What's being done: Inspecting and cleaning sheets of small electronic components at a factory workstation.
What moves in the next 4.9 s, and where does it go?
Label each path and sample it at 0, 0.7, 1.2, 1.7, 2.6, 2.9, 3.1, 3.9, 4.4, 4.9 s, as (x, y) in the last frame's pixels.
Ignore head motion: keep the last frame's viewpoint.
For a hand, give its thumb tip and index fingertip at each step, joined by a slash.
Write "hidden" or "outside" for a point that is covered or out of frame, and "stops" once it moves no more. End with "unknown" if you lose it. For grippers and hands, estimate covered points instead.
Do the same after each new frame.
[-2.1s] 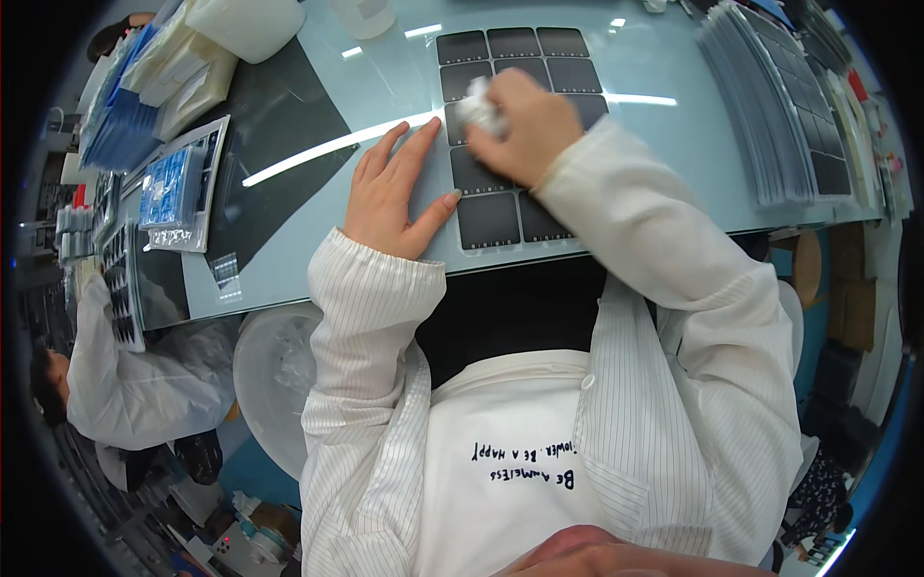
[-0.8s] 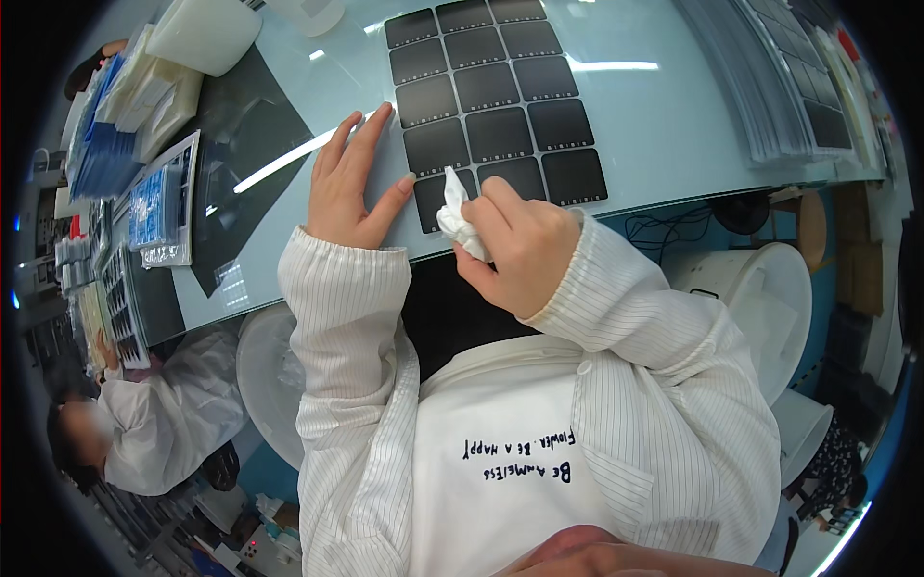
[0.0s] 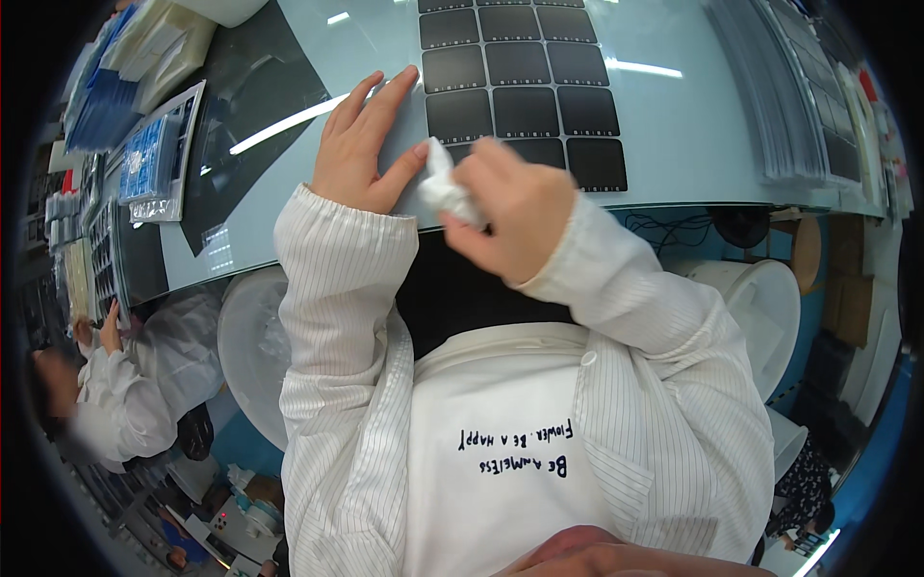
white wadded cleaning cloth: (448, 189) (691, 69) stops
clear sheet of dark display panels: (518, 66) (518, 66) (518, 66) (527, 61) (785, 73) (831, 95) (817, 87) (835, 78) stops
right hand: (465, 207)/(478, 178) (722, 86)/(721, 69) (672, 154)/(647, 134) (592, 205)/(591, 169) (868, 192)/(869, 183) (877, 203)/(878, 205) (860, 186)/(860, 187) outside outside outside

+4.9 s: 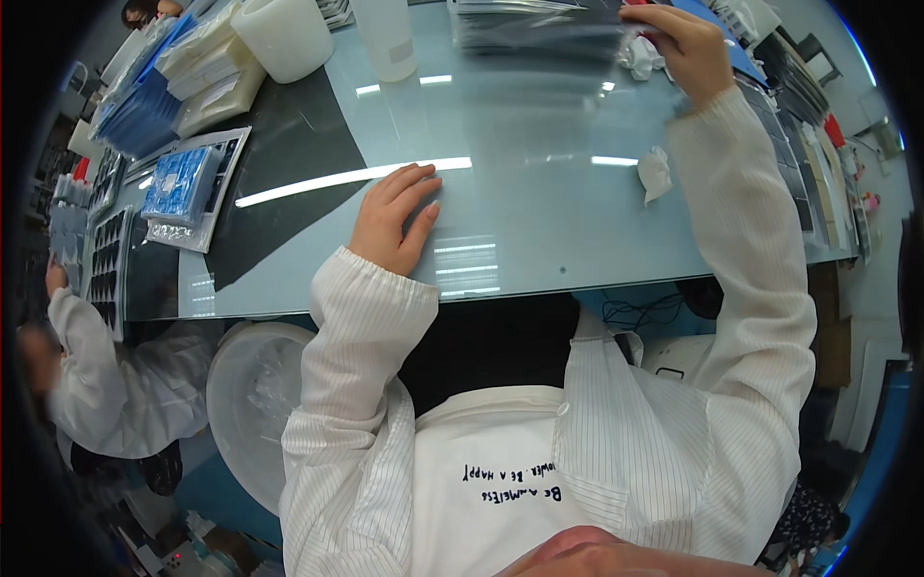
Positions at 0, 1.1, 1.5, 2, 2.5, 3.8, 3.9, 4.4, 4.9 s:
clear sheet of dark display panels: (541, 32) (519, 300) (553, 326) (569, 336) (574, 334) (556, 328) (560, 325) (562, 310) (587, 326)
small dark display panel: hidden (430, 243) (473, 292) (487, 309) (489, 317) (464, 275) (469, 261) (474, 227) (500, 250)
small dark display panel: hidden hidden hidden hidden hidden hidden hidden (550, 358) (577, 368)
left hand: (432, 208)/(436, 183) (415, 275)/(412, 216) (460, 316)/(409, 217) (475, 343)/(404, 224) (484, 345)/(406, 226) (445, 316)/(380, 223) (441, 316)/(387, 234) (435, 321)/(424, 335) (479, 358)/(466, 360)
right hand: (630, 28)/(616, 15) (668, 262)/(687, 218) (675, 260)/(661, 248) (683, 266)/(677, 246) (684, 268)/(679, 247) (676, 264)/(673, 262) (690, 260)/(687, 256) (713, 249)/(711, 222) (727, 245)/(721, 225)

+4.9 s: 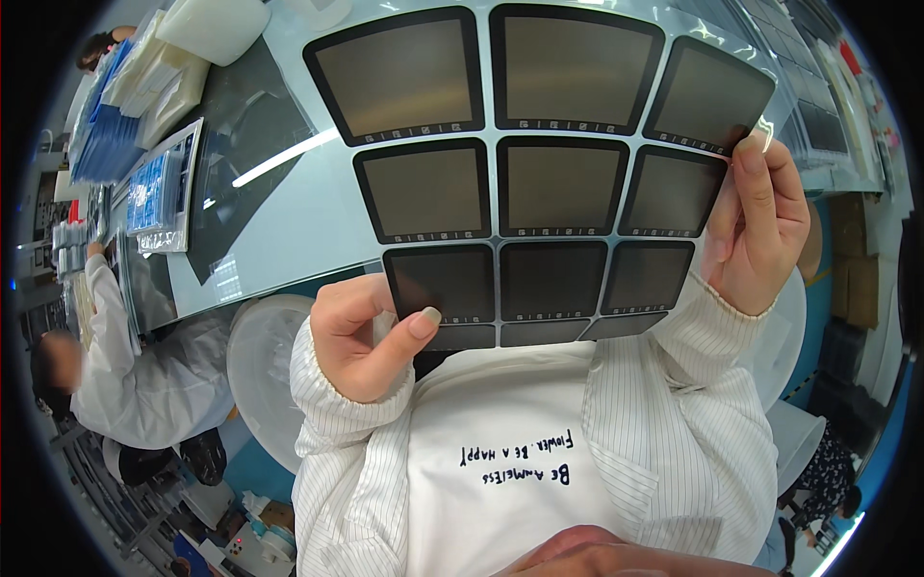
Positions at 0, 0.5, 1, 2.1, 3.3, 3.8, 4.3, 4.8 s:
clear sheet of dark display panels: (552, 277) (574, 276) (575, 276) (506, 333) (453, 316) (578, 228) (581, 188) (521, 201)
small dark display panel: (424, 189) (452, 191) (457, 196) (380, 318) (307, 302) (274, 254) hidden hidden
small dark display panel: (543, 333) (561, 331) hidden hidden hidden (562, 261) (553, 272) (509, 307)
left hand: (431, 319)/(422, 322) (454, 325)/(428, 333) (460, 332)/(452, 325) (373, 355)/(410, 315) (326, 288)/(267, 193) (288, 231)/(288, 183) (422, 287)/(425, 276) (356, 332)/(369, 337)
right hand: (751, 159)/(741, 131) (764, 154)/(751, 123) (756, 150)/(742, 123) (626, 153)/(610, 167) (676, 193)/(667, 181) (786, 165)/(782, 143) (775, 103)/(765, 72) (774, 90)/(757, 49)

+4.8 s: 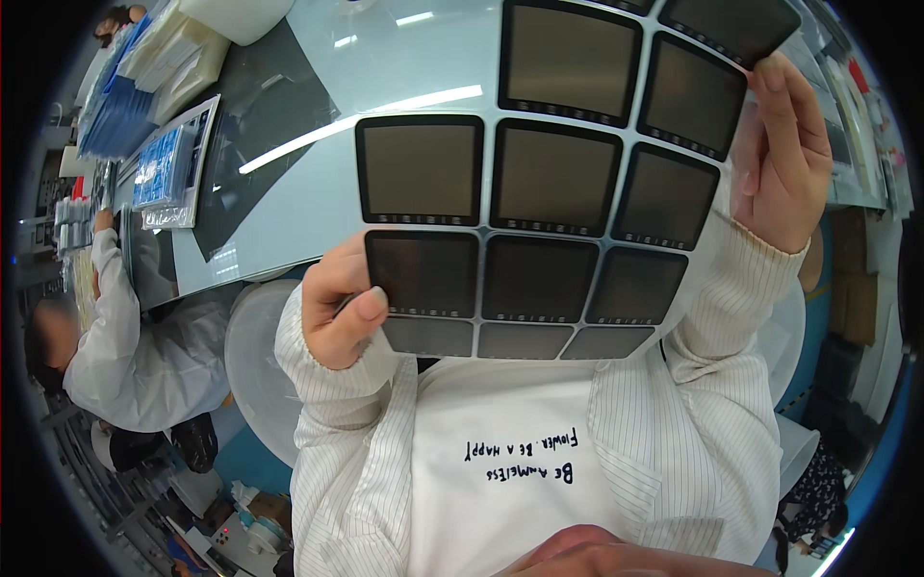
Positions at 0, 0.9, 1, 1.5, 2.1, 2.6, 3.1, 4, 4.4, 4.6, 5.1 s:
clear sheet of dark display panels: (554, 177) (524, 182) (536, 184) (594, 187) (656, 126) (629, 92) (554, 64) (448, 40) (524, 40) (555, 44) (557, 50)
small dark display panel: hidden hidden hidden hidden hidden (364, 297) (313, 292) (244, 279) (288, 265) (316, 262) (357, 255)
small dark display panel: (539, 278) (513, 282) (524, 282) (574, 278) (620, 220) (596, 197) (532, 176) (448, 93) (527, 89) (556, 94) (564, 130)
left hand: (378, 302)/(387, 312) (347, 298)/(364, 307) (360, 302)/(376, 307) (431, 310)/(425, 313) (452, 298)/(435, 300) (415, 287)/(401, 291) (347, 278)/(347, 288) (265, 246)/(281, 255) (317, 239)/(323, 259) (357, 241)/(355, 256) (397, 246)/(396, 272)
right hand: (782, 96)/(768, 58) (780, 78)/(757, 49) (791, 99)/(768, 46) (804, 109)/(785, 69) (833, 106)/(815, 64) (839, 90)/(813, 42) (790, 1)/outside unknown

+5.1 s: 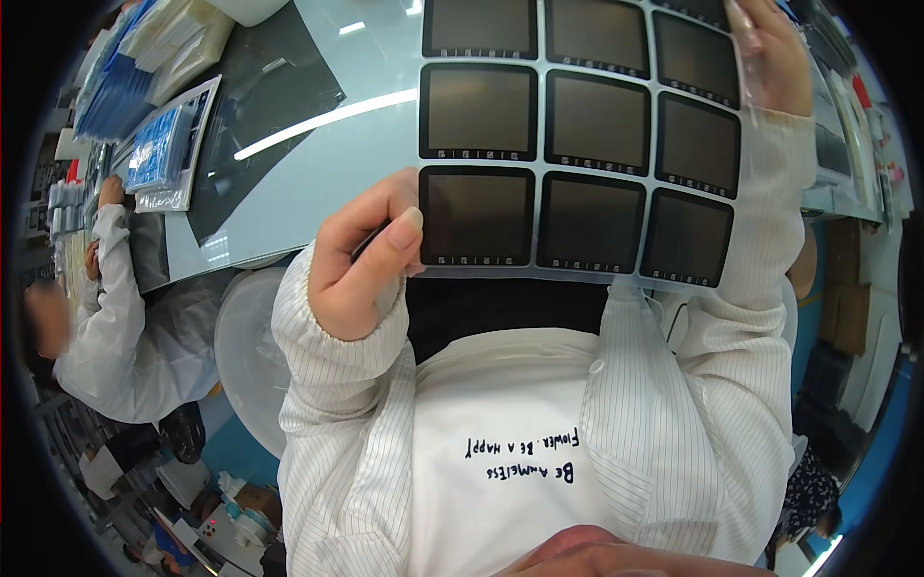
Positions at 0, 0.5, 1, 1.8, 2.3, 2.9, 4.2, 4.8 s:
clear sheet of dark display panels: (595, 40) (552, 90) (536, 109) (529, 119) (537, 128) (522, 105) (506, 77) (516, 88)
small dark display panel: (368, 241) (374, 291) hidden hidden (414, 264) (454, 176) hidden hidden
small dark display panel: (596, 123) (553, 158) (535, 176) (531, 175) (538, 182) (537, 164) hidden hidden
left hand: (414, 232)/(408, 261) (395, 234)/(392, 273) (393, 253)/(390, 285) (427, 250)/(414, 280) (461, 251)/(428, 240) (519, 172)/(468, 189) (358, 276)/(361, 270) (313, 252)/(312, 240)
right hand: outside outside/(647, 8) (650, 4)/(635, 14) (629, 10)/(614, 25) (610, 199)/(607, 213) (538, 190)/(523, 181) (590, 137)/(614, 81) (717, 104)/(743, 83)

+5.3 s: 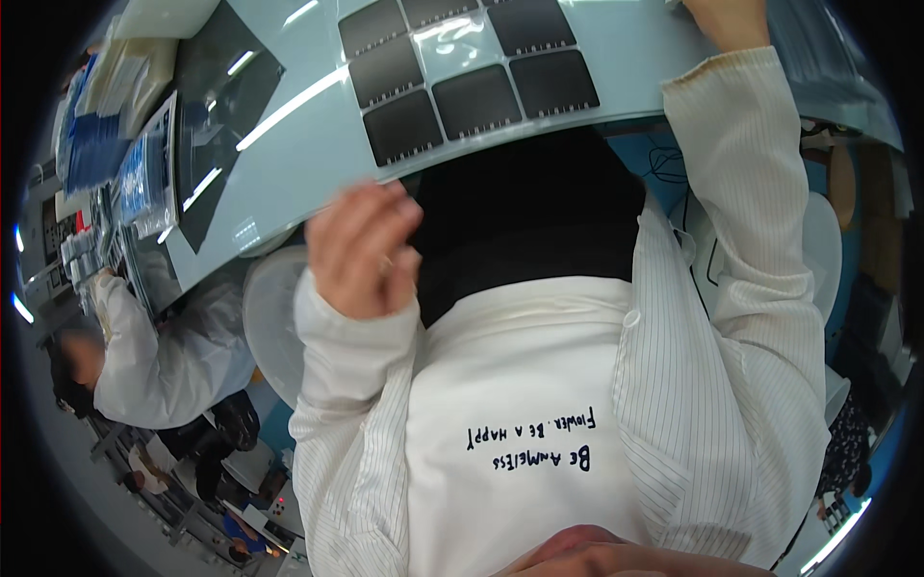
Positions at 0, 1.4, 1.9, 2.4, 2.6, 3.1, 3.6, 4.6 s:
white wadded cleaning cloth: hidden (558, 64) (529, 58) (429, 99) (546, 46) (457, 83) (362, 157) (349, 45)
left hand: (408, 229)/(407, 199) (348, 148)/(344, 105) (352, 149)/(343, 106) (355, 154)/(346, 107) (352, 155)/(343, 108) (346, 160)/(331, 111) (346, 169)/(300, 136) (357, 182)/(332, 146)
right hand: outside (540, 67)/(568, 41) (519, 65)/(547, 36) (437, 101)/(458, 63) (532, 48)/(564, 27) (464, 94)/(481, 59) (412, 169)/(375, 139) (376, 69)/(352, 37)

